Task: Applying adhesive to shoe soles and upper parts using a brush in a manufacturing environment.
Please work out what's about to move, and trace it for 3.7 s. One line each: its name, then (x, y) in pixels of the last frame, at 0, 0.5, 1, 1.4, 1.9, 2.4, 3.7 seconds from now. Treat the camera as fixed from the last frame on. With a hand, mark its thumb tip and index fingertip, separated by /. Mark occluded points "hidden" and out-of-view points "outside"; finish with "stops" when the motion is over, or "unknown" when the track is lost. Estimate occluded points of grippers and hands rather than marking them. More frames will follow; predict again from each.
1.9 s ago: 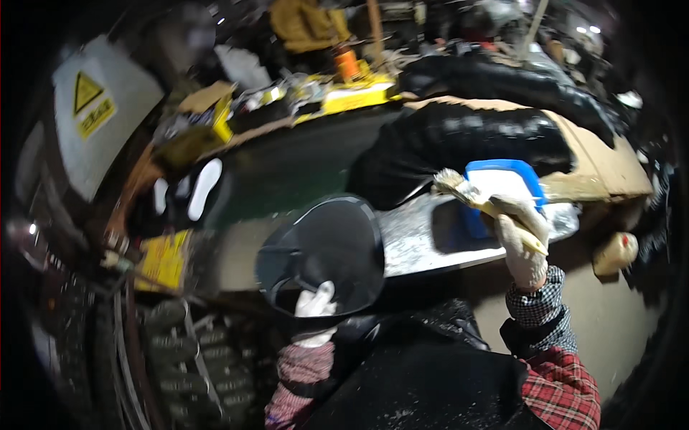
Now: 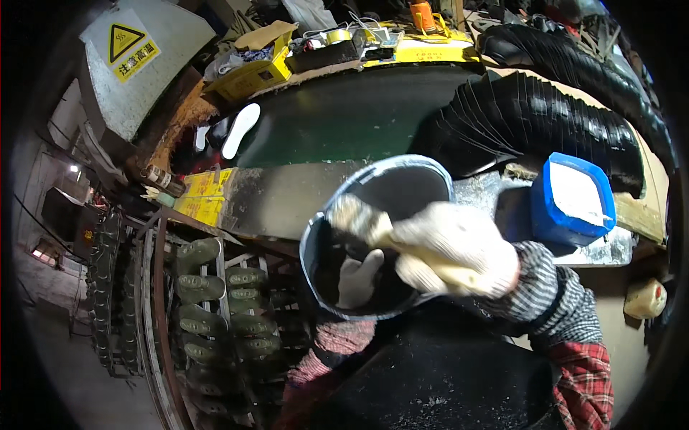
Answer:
wooden-handled glue brush: (388, 236) (490, 227) (425, 265) (411, 285) (619, 177) (609, 224) (405, 325)
black leather shoe upper: (371, 239) (325, 145) (256, 127) stops
olive shoe last with white sole: hidden hidden outside outside (200, 259) (377, 260) (387, 245)
left hand: (384, 256)/(382, 233) (344, 171)/(337, 165) outside/(146, 424) outside (206, 332)/(230, 288) (344, 286)/(387, 289) (353, 272)/(386, 267)
right hand: (421, 267)/(413, 225) (496, 236)/(495, 226) (434, 266)/(435, 256) (427, 283)/(421, 273) (628, 202)/(620, 193) (616, 222)/(612, 219) (412, 327)/(408, 311)

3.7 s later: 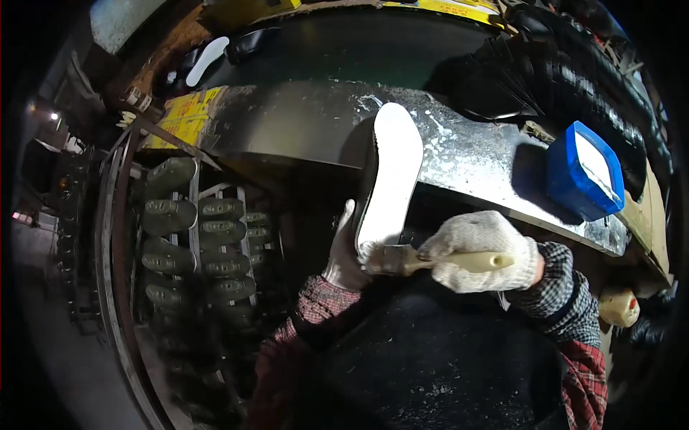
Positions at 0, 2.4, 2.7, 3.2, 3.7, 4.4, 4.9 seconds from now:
wooden-handled glue brush: (431, 261) (616, 202) (615, 208) (413, 116) (379, 86) (445, 177) (467, 171)
olive shoe last with white sole: (390, 177) (254, 47) stops
black leather shoe upper: hidden hidden (338, 170) (350, 178) (354, 162) (319, 145) (319, 105)
left hand: (350, 203)/(389, 201) (339, 120)/(346, 113) (359, 184)/(366, 186) (362, 189)/(361, 174) (350, 177)/(357, 180) (321, 154)/(329, 146) (334, 131)/(329, 125)
right hand: (442, 264)/(434, 244) (618, 193)/(616, 192) (614, 208)/(612, 205) (441, 134)/(435, 103) (396, 110)/(385, 102) (476, 183)/(465, 180) (483, 187)/(475, 172)

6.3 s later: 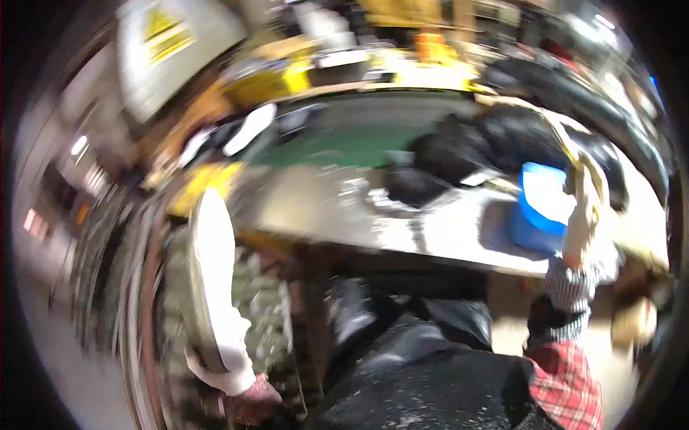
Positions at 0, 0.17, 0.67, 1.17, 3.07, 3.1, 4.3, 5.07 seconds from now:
wooden-handled glue brush: (565, 145) (594, 208) (535, 231) (379, 264) (480, 220) (491, 220) (586, 232) (563, 219)
olive shoe last with white sole: (212, 279) (308, 231) (350, 257) (360, 265) (287, 117) stops
black leather shoe upper: (415, 183) (415, 183) (415, 183) (415, 183) (400, 185) (407, 184) hidden (363, 183)
left hand: (185, 344)/(203, 314) (255, 271)/(291, 252) (314, 282)/(360, 291) (325, 286)/(362, 287) (356, 175)/(379, 184) (371, 173)/(395, 180) (386, 195)/(384, 179) (348, 214)/(356, 204)
right hand: (585, 176)/(582, 158) (605, 206)/(604, 202) (540, 233)/(536, 227) (398, 236)/(391, 231) (476, 245)/(482, 218) (487, 244)/(494, 217) (592, 230)/(584, 225) (556, 226)/(563, 210)

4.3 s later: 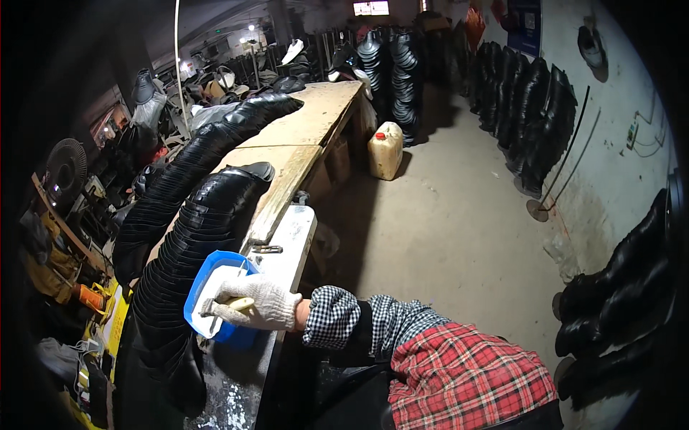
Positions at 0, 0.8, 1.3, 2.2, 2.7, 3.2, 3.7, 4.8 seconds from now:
wooden-handled glue brush: (226, 306) (206, 344) outside outside (178, 425) (241, 423) outside (212, 260)
right hand: (223, 301)/(220, 305) (211, 356)/(199, 341) outside outside (192, 422)/(185, 420) (253, 422)/(240, 416) outside (212, 248)/(212, 248)

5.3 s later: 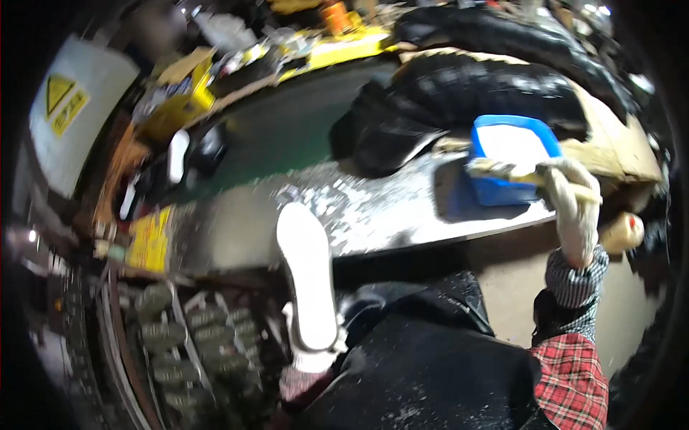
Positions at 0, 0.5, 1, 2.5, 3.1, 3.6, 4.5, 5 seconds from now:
wooden-handled glue brush: (527, 177) (341, 273) (331, 277) (472, 232) (515, 293) (480, 261) (501, 167) (495, 147)
left hand: (280, 308)/(331, 306) (287, 307)/(331, 295) (287, 292)/(330, 282) (307, 165)/(347, 169) (310, 156)/(305, 145) (235, 213)/(237, 210) (301, 206)/(293, 186) (349, 211)/(347, 197)
right hand: (538, 176)/(530, 173) (351, 265)/(350, 259) (330, 287)/(331, 285) (464, 251)/(462, 230) (498, 299)/(495, 280) (458, 259)/(448, 243) (493, 195)/(499, 173) (490, 146)/(496, 145)

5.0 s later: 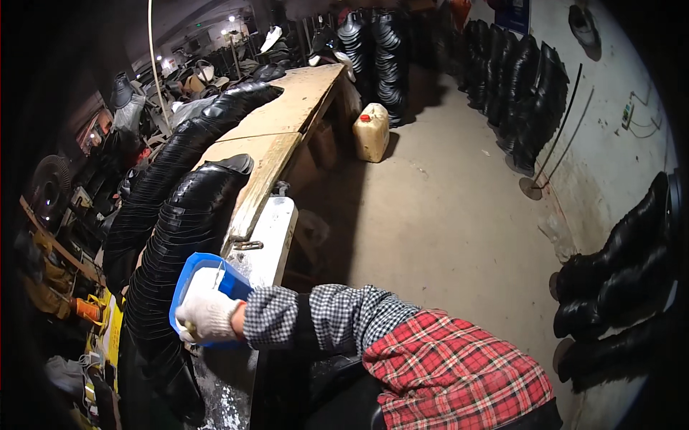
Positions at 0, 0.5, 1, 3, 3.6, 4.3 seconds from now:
wooden-handled glue brush: (188, 326) (217, 333) outside (236, 423) outside (175, 295)
right hand: (184, 334)/(190, 321) (204, 321)/(201, 327) outside (242, 421)/(233, 413) outside (174, 307)/(174, 304)

